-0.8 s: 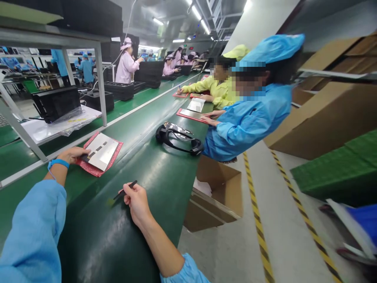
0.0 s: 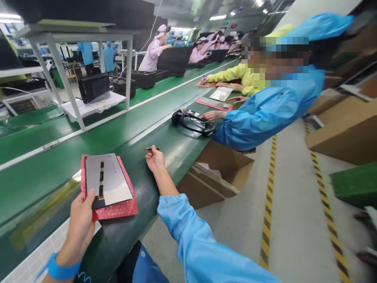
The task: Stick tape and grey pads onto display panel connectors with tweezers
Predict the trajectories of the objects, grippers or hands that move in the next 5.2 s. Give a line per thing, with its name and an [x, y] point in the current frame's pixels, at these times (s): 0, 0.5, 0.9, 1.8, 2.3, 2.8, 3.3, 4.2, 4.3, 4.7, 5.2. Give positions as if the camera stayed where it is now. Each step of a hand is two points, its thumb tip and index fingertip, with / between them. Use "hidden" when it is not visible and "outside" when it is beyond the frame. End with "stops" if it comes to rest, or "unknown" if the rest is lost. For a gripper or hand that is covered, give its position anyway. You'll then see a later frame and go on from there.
black tweezers: [151, 149] [155, 156] [148, 165] [136, 197] [136, 197] [136, 197] [136, 196] [140, 195] [139, 195] [141, 195] [140, 204]
display panel on pink bubble wrap: [108, 183] [113, 200] [117, 200] [111, 207] stops
small yellow tape piece: [143, 149] [148, 156] [142, 168] [129, 218] [132, 219] [132, 219] [132, 219] [133, 219] [129, 220] [132, 221] [132, 221]
left hand: [96, 188]/[98, 185] [110, 220]/[107, 218] [108, 240]/[107, 227] [124, 237]/[117, 219] [125, 235]/[120, 219] [126, 236]/[121, 218] [126, 237]/[124, 217] [124, 240]/[129, 218] [126, 239]/[131, 217] [138, 248]/[128, 222] [129, 255]/[116, 245]
right hand: [152, 144]/[150, 145] [155, 148]/[153, 151] [145, 158]/[150, 163] [128, 194]/[135, 194] [129, 195]/[134, 197] [128, 196]/[134, 197] [129, 196]/[133, 197] [133, 193]/[138, 195] [132, 193]/[138, 195] [134, 192]/[140, 194] [135, 199]/[139, 203]

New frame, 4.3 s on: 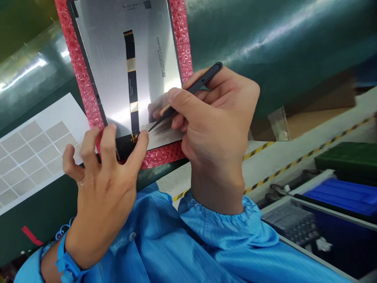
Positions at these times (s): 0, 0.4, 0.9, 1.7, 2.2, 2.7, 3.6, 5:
black tweezers: [186, 96] [190, 96] [175, 118] [76, 145] [74, 139] [95, 129] [159, 103] [160, 103]
grey adhesive pad: hidden hidden hidden [81, 174] [81, 173] [101, 169] [141, 142] [141, 142]
left hand: [126, 166]/[145, 138] [144, 178]/[137, 145] [132, 191]/[109, 171] [74, 179]/[70, 160] [77, 178]/[71, 160] [58, 180]/[68, 160] [121, 159]/[120, 142] [123, 163]/[128, 149]
right hand: [162, 90]/[182, 96] [172, 86]/[187, 96] [163, 105]/[178, 117] [54, 149]/[76, 139] [53, 146]/[75, 138] [59, 132]/[106, 120] [135, 98]/[155, 101] [135, 98]/[154, 101]

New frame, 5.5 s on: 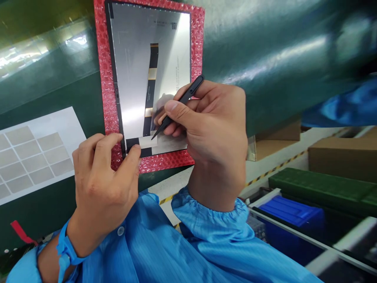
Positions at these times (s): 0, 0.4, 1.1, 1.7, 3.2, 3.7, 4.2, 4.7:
black tweezers: [177, 108] [177, 107] [179, 106] [198, 104] hidden hidden [174, 124] outside
display panel on pink bubble wrap: [151, 82] [151, 82] [151, 82] [151, 82] [146, 118] outside outside outside
left hand: [130, 160]/[137, 148] [133, 160]/[141, 147] [131, 158]/[140, 141] [145, 164]/[152, 140] [135, 135]/[135, 127] outside outside [35, 115]/[38, 107]
right hand: [158, 100]/[170, 106] [157, 100]/[171, 106] [154, 101]/[171, 106] [184, 94]/[193, 104] unknown

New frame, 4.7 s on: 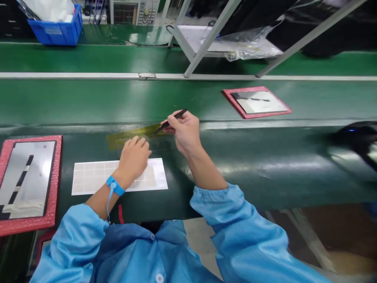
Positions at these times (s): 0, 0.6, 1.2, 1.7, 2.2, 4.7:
black tweezers: [171, 121] [154, 124] [140, 131] [136, 130] [136, 130] [267, 116]
display panel on pink bubble wrap: [257, 102] [257, 102] [257, 102] [257, 102] [257, 102] [230, 67]
left hand: [153, 150]/[151, 147] [130, 152]/[130, 144] [131, 156]/[130, 148] [132, 156]/[130, 149] [132, 156]/[130, 148] [244, 39]/[229, 47]
right hand: [166, 116]/[172, 118] [146, 122]/[153, 125] [132, 131]/[140, 131] [127, 131]/[136, 130] [127, 131]/[135, 130] [281, 105]/[259, 115]

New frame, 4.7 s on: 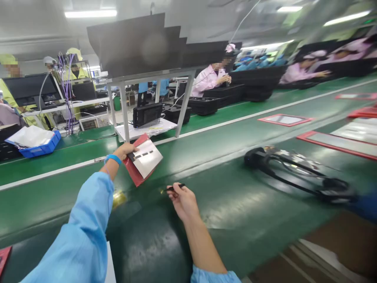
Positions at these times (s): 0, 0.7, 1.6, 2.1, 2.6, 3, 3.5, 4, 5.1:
black tweezers: [174, 188] [184, 206] [169, 250] [170, 247] [173, 246] [171, 247] stops
display panel on pink bubble wrap: [143, 159] [149, 240] [155, 235] stops
small yellow tape piece: [162, 191] [181, 201] [162, 277] stops
left hand: [141, 145]/[139, 148] [135, 246]/[137, 251] outside/[145, 261] outside/[150, 264] outside/[150, 268] outside/[150, 268] outside/[151, 268] outside/[158, 278] outside/[157, 273]
right hand: [171, 182]/[174, 186] [179, 193]/[188, 205] [159, 243]/[173, 247] [156, 243]/[171, 245] [159, 242]/[172, 244] [156, 240]/[172, 245] stops

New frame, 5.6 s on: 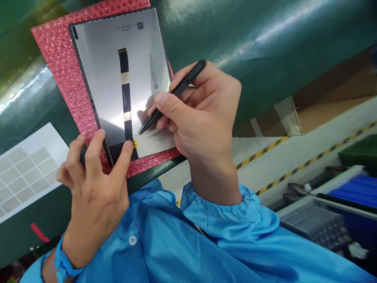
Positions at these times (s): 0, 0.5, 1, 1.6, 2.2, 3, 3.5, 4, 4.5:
black tweezers: [173, 97] [176, 98] [174, 103] [150, 124] [46, 157] [39, 162] [159, 94] [168, 102] [171, 98]
grey adhesive pad: hidden hidden hidden hidden [60, 182] [60, 185] [141, 130] [145, 139] [147, 134]
left hand: [115, 171]/[132, 146] [113, 171]/[127, 145] [152, 174]/[136, 143] [29, 229]/[22, 213] [57, 189]/[49, 172] [49, 192]/[52, 173] [50, 193]/[48, 177] [118, 161]/[117, 142] [118, 162]/[124, 145]
right hand: [140, 86]/[170, 96] [154, 89]/[176, 95] [158, 92]/[176, 96] [129, 122]/[146, 115] [27, 161]/[52, 151] [18, 171]/[45, 157] [134, 81]/[160, 89] [146, 92]/[167, 96] [149, 89]/[169, 93]

